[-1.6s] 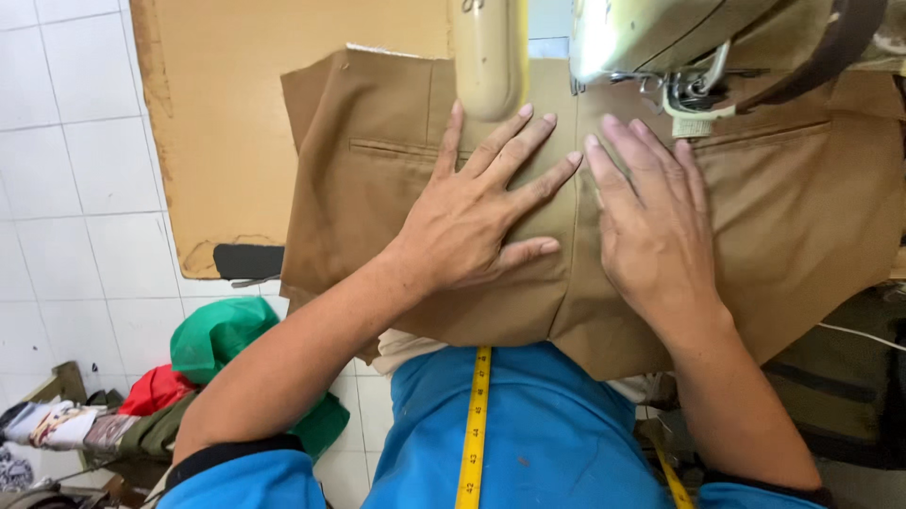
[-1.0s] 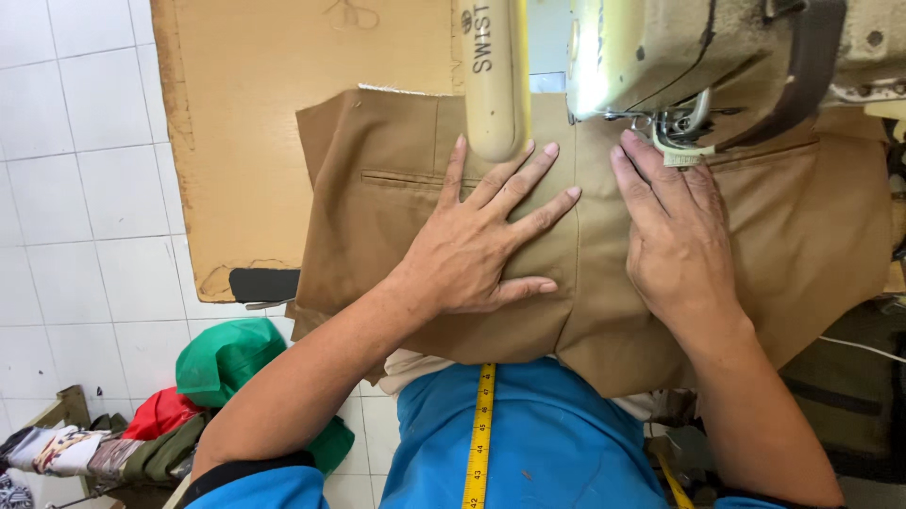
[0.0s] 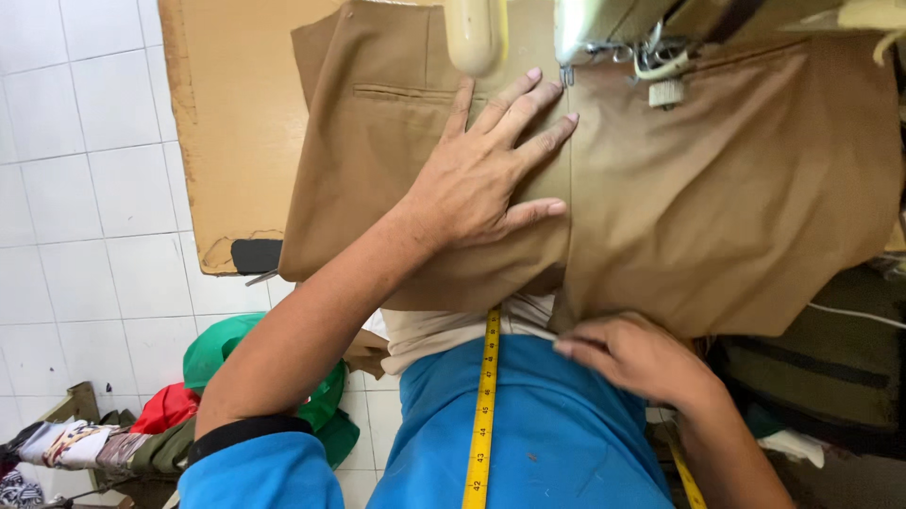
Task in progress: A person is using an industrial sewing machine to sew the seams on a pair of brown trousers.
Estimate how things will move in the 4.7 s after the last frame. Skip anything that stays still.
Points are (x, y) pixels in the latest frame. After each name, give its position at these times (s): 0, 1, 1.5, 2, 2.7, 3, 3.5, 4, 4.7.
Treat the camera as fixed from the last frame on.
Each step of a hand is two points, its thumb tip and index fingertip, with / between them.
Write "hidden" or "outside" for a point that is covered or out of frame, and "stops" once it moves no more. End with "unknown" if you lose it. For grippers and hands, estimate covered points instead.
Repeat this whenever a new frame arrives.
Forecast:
brown trousers: (580, 170) (590, 178) (590, 174) (586, 149) (575, 149) (562, 148) (575, 160) (543, 153) (532, 163)
left hand: (566, 212)/(574, 122) (561, 251)/(582, 157) (560, 267)/(579, 162) (546, 250)/(563, 151) (519, 191)/(550, 110) (455, 129)/(430, 137) (555, 194)/(559, 128) (564, 215)/(579, 123) (564, 225)/(573, 127)
right hand: (555, 353)/(551, 347) (637, 300)/(620, 305) (619, 210)/(612, 178) (654, 160)/(627, 117) (653, 106)/(631, 83) (674, 221)/(678, 186) (842, 226)/(869, 211) (612, 234)/(674, 162) (631, 239)/(717, 163)

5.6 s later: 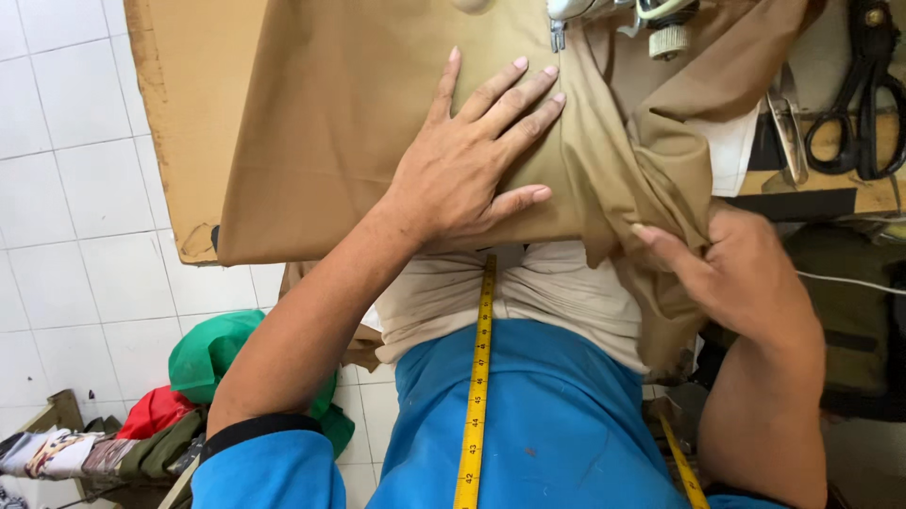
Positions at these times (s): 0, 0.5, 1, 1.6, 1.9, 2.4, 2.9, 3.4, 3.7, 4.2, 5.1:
brown trousers: (517, 139) (514, 140) (521, 137) (542, 134) (554, 130) (544, 115) (533, 110) (518, 109) (515, 113) (519, 108) (521, 98)
left hand: (556, 194)/(563, 97) (552, 195)/(561, 98) (552, 205)/(574, 118) (549, 219)/(576, 130) (558, 221)/(573, 119) (549, 205)/(566, 104) (532, 157)/(565, 52) (554, 172)/(570, 77) (553, 173)/(563, 68) (533, 191)/(569, 89) (521, 168)/(567, 79)
right hand: (641, 243)/(721, 269) (591, 214)/(599, 218) (635, 197)/(637, 207) (737, 184)/(849, 162) (604, 141)/(583, 112) (605, 132)/(594, 97) (602, 97)/(594, 44) (600, 119)/(600, 57) (613, 129)/(602, 82) (622, 143)/(603, 89) (625, 108)/(603, 52)

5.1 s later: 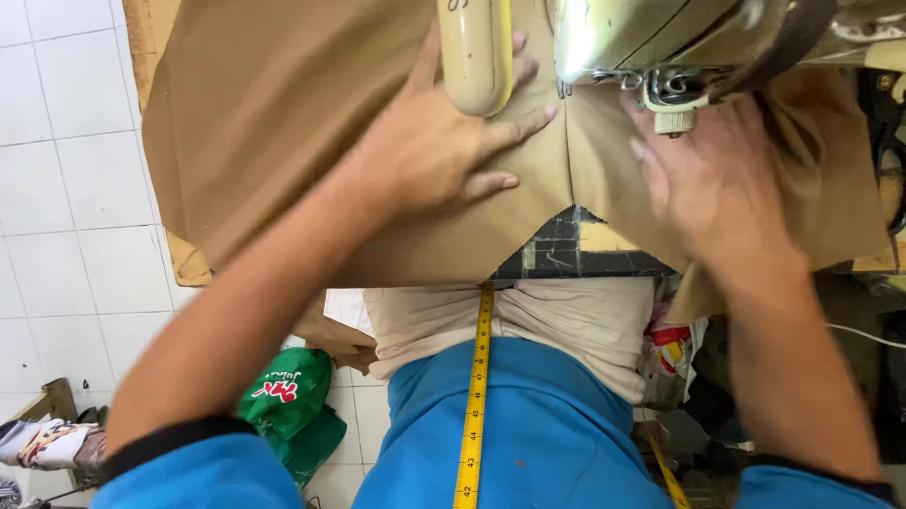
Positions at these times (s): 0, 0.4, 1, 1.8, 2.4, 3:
brown trousers: (524, 141) (521, 135) (523, 117) (519, 112) (522, 96) (429, 65)
left hand: (520, 212)/(571, 129) (533, 232)/(549, 118) (509, 224)/(556, 131) (545, 238)/(551, 119) (512, 216)/(559, 125) (507, 177)/(551, 77)
right hand: (628, 156)/(610, 101) (629, 152)/(626, 101) (658, 117)/(636, 92) (623, 160)/(606, 110) (669, 117)/(637, 83) (697, 85)/(697, 98)

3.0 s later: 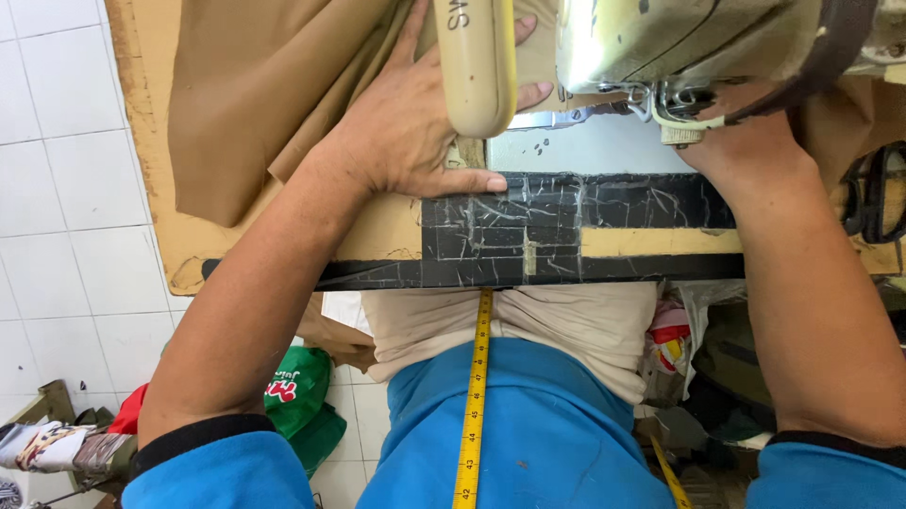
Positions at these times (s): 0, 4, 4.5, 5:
brown trousers: (425, 71) (276, 147) (259, 138) (279, 143)
small metal thread snips: hidden (495, 163) (436, 118) (730, 159)
left hand: (507, 189)/(551, 85) (401, 1)/(361, 12) outside/(353, 7) (267, 10)/(260, 27)
right hand: (698, 88)/(698, 100) (531, 163)/(513, 124) (450, 130)/(445, 97) (712, 161)/(727, 116)

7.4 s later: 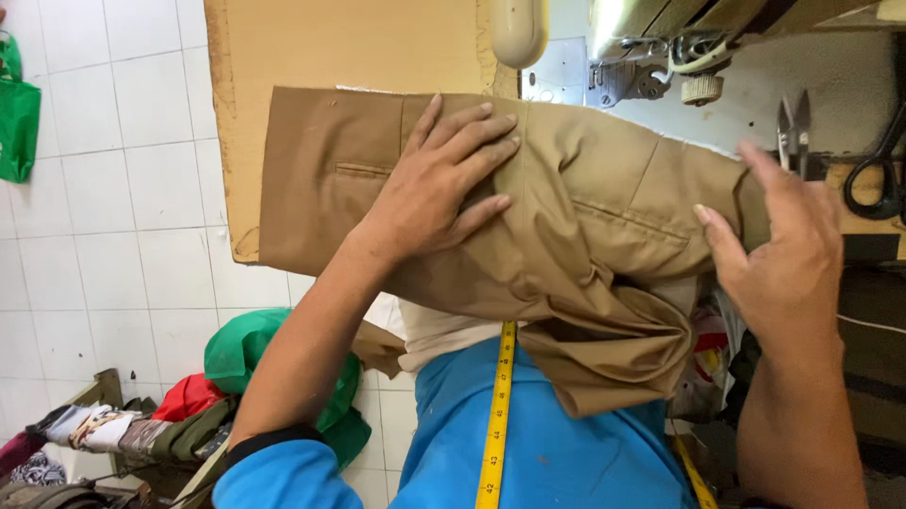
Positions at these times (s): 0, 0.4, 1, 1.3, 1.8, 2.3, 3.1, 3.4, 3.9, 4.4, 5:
brown trousers: (524, 226) (570, 226) (576, 219) (586, 214) (585, 213) (595, 203) (600, 201) stops
left hand: (515, 204)/(522, 166) (577, 226)/(588, 141) (595, 178)/(581, 89) (556, 108)/(535, 24) (544, 113)/(531, 56) (588, 190)/(603, 101) (583, 200)/(611, 92) (580, 200)/(609, 91) (583, 200)/(610, 89) (580, 193)/(608, 84) (580, 242)/(597, 145)
right hand: (700, 209)/(750, 138) (813, 141)/(843, 82) (730, 113)/(761, 71) (623, 157)/(615, 115) (642, 149)/(627, 102) (667, 135)/(651, 81) (662, 128)/(637, 60) (658, 131)/(628, 64) (660, 133)/(630, 70) (660, 127)/(629, 66) (665, 171)/(639, 126)

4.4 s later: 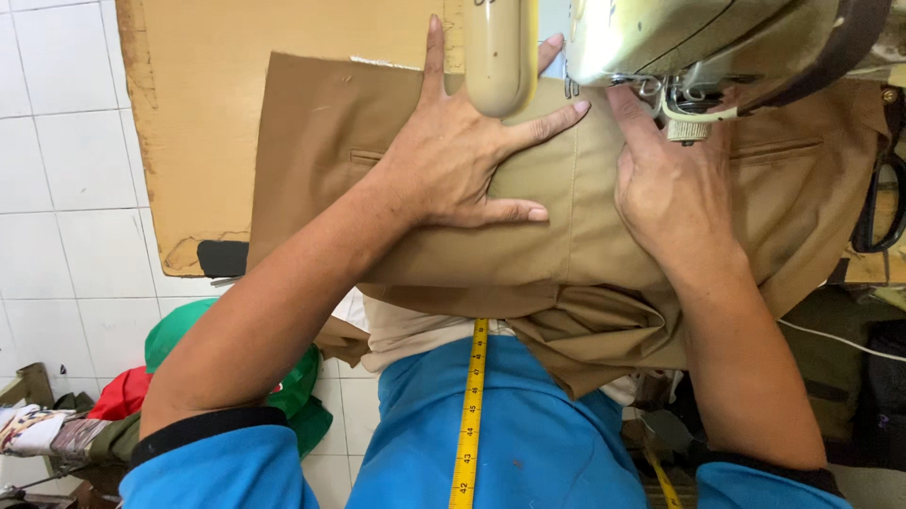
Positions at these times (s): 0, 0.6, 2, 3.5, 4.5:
brown trousers: (573, 212) (571, 220) (562, 189) (569, 192) (558, 174)
left hand: (555, 219)/(589, 103) (553, 271)/(574, 167) (549, 216)/(534, 186) (541, 275)/(574, 188) (537, 223)/(580, 124)
right hand: (637, 147)/(610, 81) (640, 197)/(618, 150) (619, 231)/(620, 199) (744, 198)/(787, 149) (639, 122)/(637, 91)

